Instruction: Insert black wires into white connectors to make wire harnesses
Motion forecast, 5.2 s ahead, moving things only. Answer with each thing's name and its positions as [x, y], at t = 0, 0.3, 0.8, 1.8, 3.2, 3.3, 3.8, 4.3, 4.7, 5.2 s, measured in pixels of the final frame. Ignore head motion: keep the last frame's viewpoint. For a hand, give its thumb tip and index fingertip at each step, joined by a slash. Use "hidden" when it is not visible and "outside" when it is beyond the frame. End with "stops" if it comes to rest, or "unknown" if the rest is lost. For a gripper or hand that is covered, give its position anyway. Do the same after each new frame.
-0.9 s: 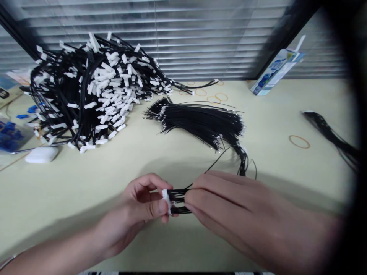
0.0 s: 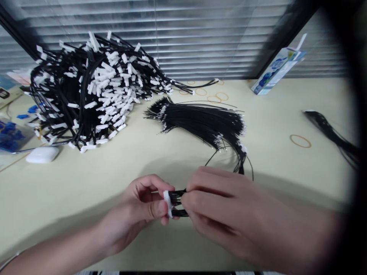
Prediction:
black wire harness with white connectors: [177, 203] [176, 204] [176, 209] [176, 195] [182, 214] [192, 219] [221, 216] [218, 205] [179, 195] [180, 195]
single black wire: [251, 166] [251, 166] [249, 165] [247, 164] [225, 152] hidden hidden hidden hidden hidden
left hand: [170, 208]/[168, 193] [170, 209]/[168, 194] [171, 209]/[169, 197] [168, 198]/[167, 185] [177, 212]/[174, 201] [176, 213]/[174, 202] [174, 207]/[175, 197] [172, 197]/[173, 188] [168, 199]/[168, 186] [167, 198]/[167, 184]

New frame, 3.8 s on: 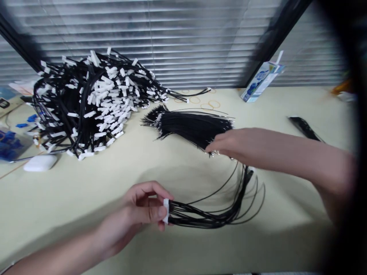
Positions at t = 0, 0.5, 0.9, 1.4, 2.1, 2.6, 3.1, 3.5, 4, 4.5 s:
black wire harness with white connectors: [211, 217] [209, 207] [173, 199] [174, 199] [170, 200] [187, 200] [207, 205] [206, 203] [170, 197] [174, 197]
single black wire: hidden hidden [216, 156] [218, 156] [244, 172] [250, 197] [257, 225] [256, 216] hidden hidden
single black wire: hidden hidden hidden hidden hidden hidden hidden [192, 142] [218, 158] [215, 156]
left hand: [168, 210]/[170, 201] [167, 201]/[168, 193] [163, 203]/[162, 191] [162, 202]/[162, 188] [163, 202]/[163, 190] [165, 201]/[164, 192] [169, 203]/[169, 195] [168, 202]/[168, 194] [163, 198]/[164, 189] [162, 199]/[162, 189]

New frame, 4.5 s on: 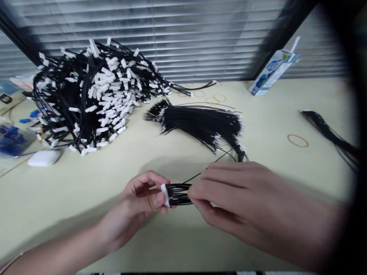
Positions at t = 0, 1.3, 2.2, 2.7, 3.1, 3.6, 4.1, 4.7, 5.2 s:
black wire harness with white connectors: [179, 194] [177, 198] [163, 209] [136, 241] [108, 226] [114, 209] [113, 215] [121, 199] [120, 201]
left hand: [166, 196]/[166, 185] [169, 199]/[169, 189] [129, 154]/[137, 143] [169, 188]/[159, 187] [151, 180]/[158, 175] [140, 205]/[142, 217] [146, 185]/[169, 171] [151, 172]/[166, 164] [152, 171]/[163, 169]
right hand: [202, 203]/[201, 205] [201, 213]/[190, 209] [193, 210]/[185, 203] [169, 203]/[176, 200] [178, 183]/[188, 183] [173, 183]/[170, 182] [173, 196]/[174, 199] [183, 176]/[184, 179] [197, 172]/[193, 176]

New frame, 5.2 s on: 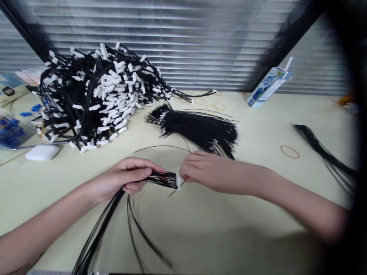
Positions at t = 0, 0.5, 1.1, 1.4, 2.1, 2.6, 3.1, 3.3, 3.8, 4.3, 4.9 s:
black wire harness with white connectors: [118, 199] [118, 202] [114, 220] [115, 224] [121, 225] [126, 222] [125, 218] [124, 224] stops
single black wire: [169, 147] [173, 168] [184, 225] [175, 228] [178, 224] [189, 207] [243, 128] [215, 149] [210, 176] [211, 186] [193, 170]
left hand: [151, 171]/[162, 170] [153, 174]/[160, 175] [159, 193]/[172, 179] [157, 217]/[175, 207] [156, 214]/[178, 193] [166, 206]/[174, 187] [168, 198]/[167, 189] [168, 201]/[166, 195] [167, 202]/[167, 197] [167, 203]/[166, 199] [168, 205]/[167, 200]
right hand: [193, 175]/[190, 179] [205, 146]/[202, 144] [180, 197]/[166, 179] [178, 200]/[163, 185] [174, 205]/[162, 181] [188, 164]/[174, 161] [194, 145]/[181, 149] [188, 169]/[177, 176] [187, 185]/[176, 182] [185, 188]/[174, 186] [171, 185]/[163, 185]

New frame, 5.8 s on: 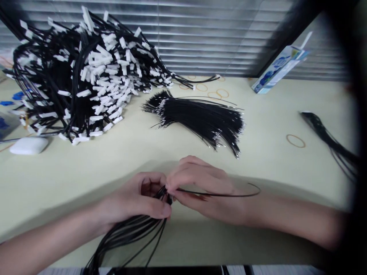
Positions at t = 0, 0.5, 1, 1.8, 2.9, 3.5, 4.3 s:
black wire harness with white connectors: [125, 230] [123, 218] [120, 217] [101, 218] [128, 238] stops
single black wire: [224, 195] [173, 136] [173, 136] [128, 113] [191, 149] [183, 157] [185, 159]
single black wire: hidden hidden [204, 137] [198, 132] hidden [255, 206] [228, 211]
left hand: [173, 214]/[172, 200] [162, 186]/[167, 187] [159, 180]/[166, 184] [125, 163]/[132, 169] [175, 203]/[173, 211] [174, 201]/[171, 208] [175, 199]/[167, 207]
right hand: [175, 196]/[173, 192] [201, 125]/[198, 128] [209, 139]/[214, 142] [214, 140]/[218, 145] unknown

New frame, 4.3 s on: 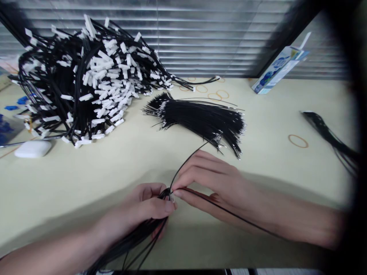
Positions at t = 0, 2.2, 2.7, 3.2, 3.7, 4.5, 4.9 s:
black wire harness with white connectors: [130, 241] [118, 225] [120, 225] [128, 234] [132, 238] [134, 235] [135, 233]
single black wire: [186, 160] [150, 141] [157, 145] hidden hidden hidden hidden
single black wire: [229, 212] [155, 145] [161, 145] hidden hidden hidden hidden
pair of black wires: hidden [204, 109] [223, 67] [233, 138] [235, 162] [245, 176] hidden
left hand: [177, 201]/[169, 209] [153, 183]/[157, 191] [159, 179]/[159, 188] [172, 192]/[168, 199] [177, 203]/[172, 207] [177, 202]/[176, 206] [175, 202]/[176, 207]
right hand: [180, 194]/[177, 192] [233, 131]/[239, 133] [271, 65]/[248, 71] [198, 172]/[192, 167] [185, 183]/[177, 182] [185, 185]/[172, 189] unknown

